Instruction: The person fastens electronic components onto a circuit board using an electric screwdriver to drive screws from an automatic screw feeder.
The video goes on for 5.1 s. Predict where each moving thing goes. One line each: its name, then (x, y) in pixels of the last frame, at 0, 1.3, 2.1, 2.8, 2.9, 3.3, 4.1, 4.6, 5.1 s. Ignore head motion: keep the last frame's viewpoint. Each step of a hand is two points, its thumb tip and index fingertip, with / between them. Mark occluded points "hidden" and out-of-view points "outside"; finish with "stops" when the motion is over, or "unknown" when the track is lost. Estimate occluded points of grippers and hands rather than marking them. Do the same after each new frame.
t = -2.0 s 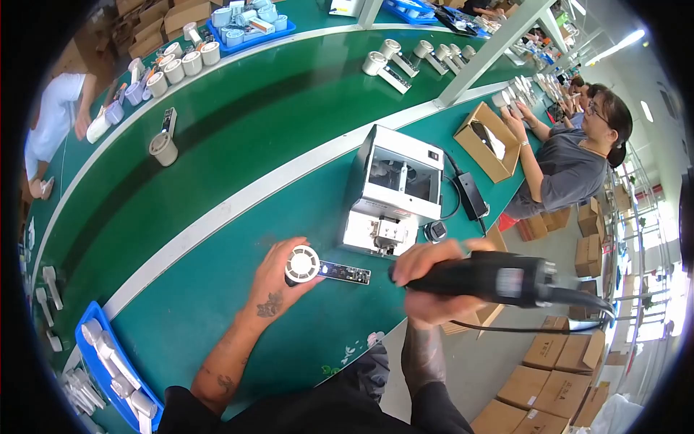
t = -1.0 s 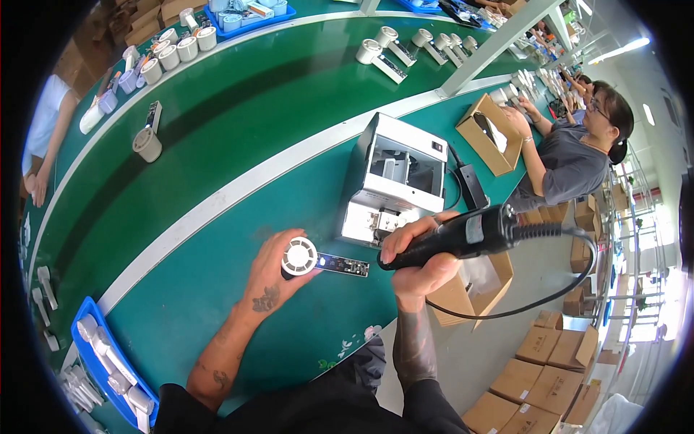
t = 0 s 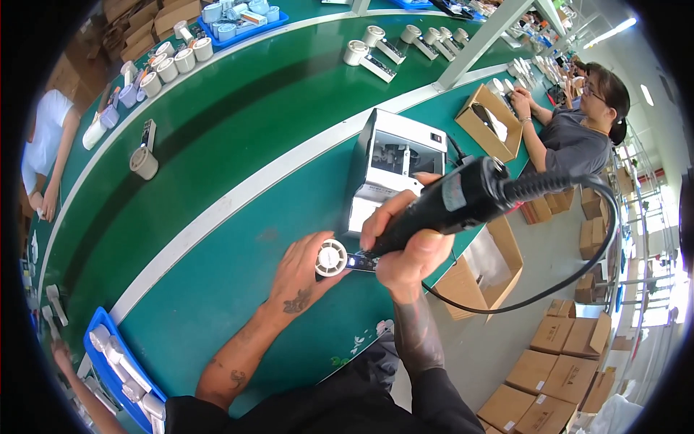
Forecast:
black electric screwdriver: (442, 208) (456, 222) (416, 249) (473, 268) (449, 274) (436, 278) (467, 236) (448, 259) (468, 272)
white handheld fan with exposed circuit board: (345, 259) (348, 264) (336, 263) (185, 143) (176, 111) (152, 137) stops
white handheld fan with exposed circuit board: (365, 59) (365, 59) (365, 59) (365, 59) (365, 59) (351, 40) (319, 267) stops
left hand: (343, 274)/(331, 234) (342, 273)/(331, 234) (340, 277)/(332, 234) (194, 165)/(176, 148) (199, 134)/(176, 112) (326, 78)/(314, 54) (313, 279)/(294, 241) stops
right hand: (433, 243)/(420, 173) (456, 254)/(431, 184) (403, 287)/(390, 215) (488, 291)/(467, 239) (456, 290)/(444, 245) (447, 297)/(430, 242) (479, 271)/(447, 200) (460, 287)/(431, 226) (494, 314)/(462, 232)

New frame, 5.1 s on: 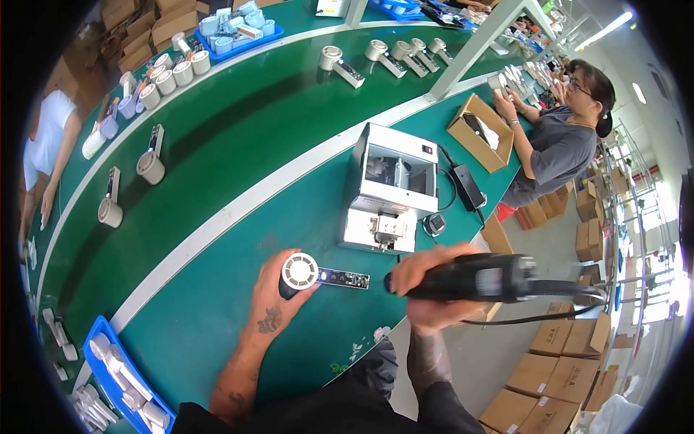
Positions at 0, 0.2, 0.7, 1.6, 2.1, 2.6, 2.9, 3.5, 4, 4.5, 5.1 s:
black electric screwdriver: (464, 278) (473, 213) (447, 232) (466, 205) (422, 213) (431, 215) (436, 223) (425, 233) (465, 207) (427, 234) (437, 281)
white handheld fan with exposed circuit board: (317, 275) (324, 276) (335, 276) (358, 275) (352, 275) (353, 271) (354, 268) (355, 267) (363, 279) (353, 278) (335, 285)
right hand: (490, 317)/(458, 239) (485, 254)/(464, 181) (457, 254)/(441, 202) (474, 229)/(443, 179) (429, 236)/(400, 186) (439, 242)/(407, 188) (442, 251)/(413, 194) (424, 271)/(396, 210) (465, 236)/(438, 178) (429, 269)/(402, 209) (413, 305)/(415, 240)

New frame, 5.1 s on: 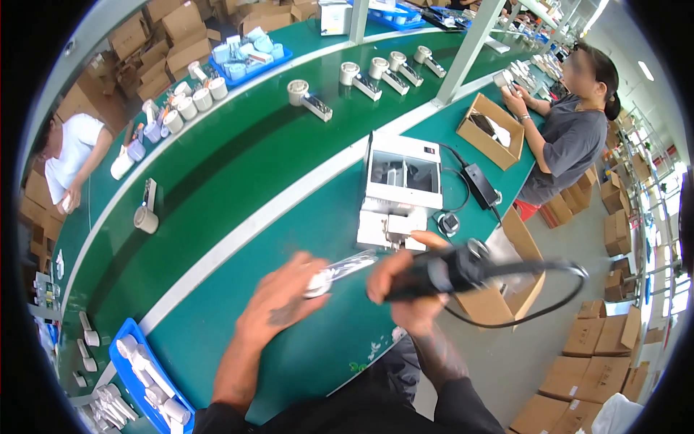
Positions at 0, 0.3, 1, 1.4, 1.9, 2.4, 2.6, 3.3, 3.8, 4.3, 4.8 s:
black electric screwdriver: (436, 272) (438, 275) (521, 236) (457, 217) (445, 235) (451, 256) (488, 229) (449, 222) (446, 233) (470, 195) (418, 213)
white handheld fan with exposed circuit board: (333, 275) (198, 167) (190, 177) stops
white handheld fan with exposed circuit board: (307, 98) (307, 98) (309, 234) (338, 269) (336, 265) (334, 266) (335, 267) (335, 266) (336, 264) (370, 273) (362, 272)
left hand: (319, 298)/(321, 266) (220, 179)/(200, 155) (290, 249)/(288, 218) (335, 284)/(318, 246) (338, 283)/(320, 243) (340, 285)/(323, 243) (338, 285)/(319, 243) (335, 286)/(318, 240) (335, 285)/(318, 241) (366, 290)/(341, 241) (365, 291)/(336, 236)
right hand: (411, 295)/(415, 234) (396, 281)/(419, 251) (515, 254)/(478, 196) (451, 241)/(436, 193) (446, 256)/(433, 213) (456, 286)/(440, 231) (469, 250)/(454, 180) (452, 241)/(438, 196) (440, 256)/(429, 220) (462, 229)/(443, 170) (416, 235)/(400, 190)

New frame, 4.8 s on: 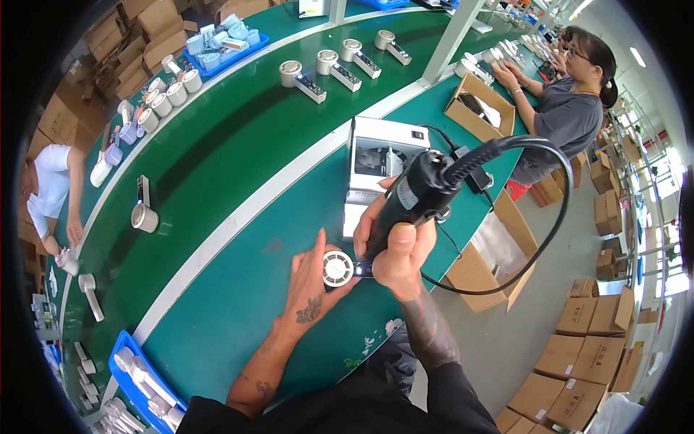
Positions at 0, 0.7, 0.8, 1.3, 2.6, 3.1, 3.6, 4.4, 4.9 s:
black electric screwdriver: (407, 206) (444, 180) (441, 192) (420, 213) (427, 214) (438, 216) (431, 234) (443, 288) (426, 304)
white handheld fan with exposed circuit board: (349, 269) (354, 268) (353, 269) (347, 271) (354, 268) (351, 271) (345, 273) (325, 291) (163, 188)
left hand: (354, 285)/(321, 229) (355, 285)/(323, 230) (355, 285)/(322, 230) (354, 285)/(321, 230) (351, 282)/(322, 229) (351, 284)/(321, 230) (351, 284)/(321, 230) (302, 311)/(307, 280) (227, 129)/(232, 85)
right hand: (406, 233)/(387, 180) (437, 212)/(422, 154) (439, 229)/(418, 168) (421, 244)/(398, 187) (437, 256)/(403, 202) (439, 251)/(410, 189) (429, 268)/(400, 207) (424, 326)/(414, 263) (413, 332)/(409, 271)

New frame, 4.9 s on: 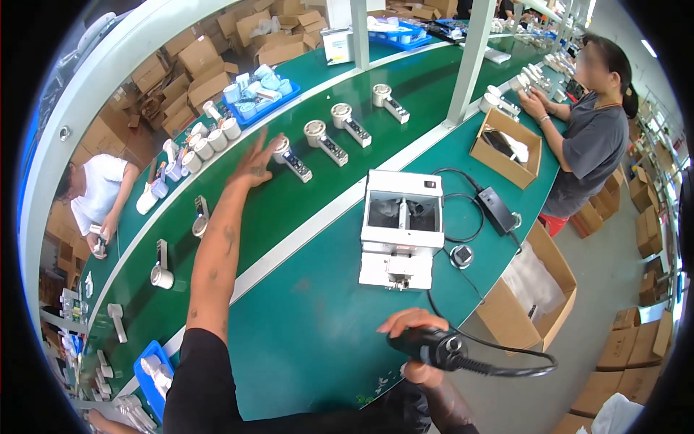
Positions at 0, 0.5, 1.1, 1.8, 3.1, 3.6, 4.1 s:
black electric screwdriver: (428, 346) (497, 265) (441, 276) (446, 297) (513, 330) (504, 348) (507, 334)
white handheld fan with exposed circuit board: (288, 156) (316, 289) (334, 307) (332, 305) (307, 291) (330, 233) (330, 233)
white handheld fan with exposed circuit board: (323, 140) (323, 140) (323, 140) (323, 140) (323, 140) (323, 140) (315, 296)
left hand: (266, 176)/(268, 135) (309, 296)/(298, 262) (343, 319)/(321, 285) (347, 316)/(331, 285) (322, 299)/(315, 287) (285, 165)/(287, 147) (281, 303)/(290, 283)
right hand: (411, 371)/(416, 314) (466, 303)/(466, 226) (428, 301)/(430, 250) (426, 324)/(436, 262) (541, 354)/(534, 300) (519, 365)/(513, 315) (527, 356)/(513, 298)

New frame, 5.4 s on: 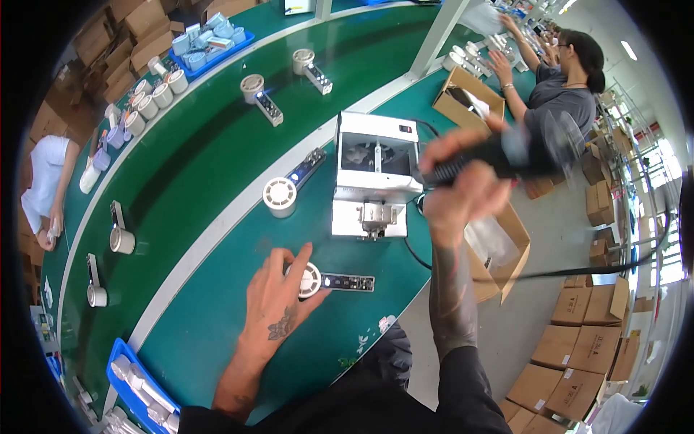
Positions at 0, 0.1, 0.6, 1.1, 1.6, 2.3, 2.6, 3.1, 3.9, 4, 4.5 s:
black electric screwdriver: (501, 154) (533, 235) (441, 201) (448, 247) (447, 285) (440, 209) (446, 229) (444, 234) (440, 197) (434, 206) (376, 220)
left hand: (317, 292)/(306, 250) (321, 289)/(305, 242) (325, 292)/(292, 238) (324, 292)/(291, 237) (325, 292)/(295, 238) (326, 291)/(293, 236) (326, 292)/(293, 237) (326, 290)/(294, 237) (334, 286)/(303, 232) stops
right hand: (522, 206)/(519, 133) (556, 268)/(557, 170) (442, 237)/(422, 174) (452, 277)/(432, 217) (442, 319)/(425, 252) (445, 241)/(421, 175) (450, 256)/(427, 198) (445, 265)/(424, 208) (436, 235)/(407, 172) (432, 246)/(402, 178) (372, 258)/(346, 199)

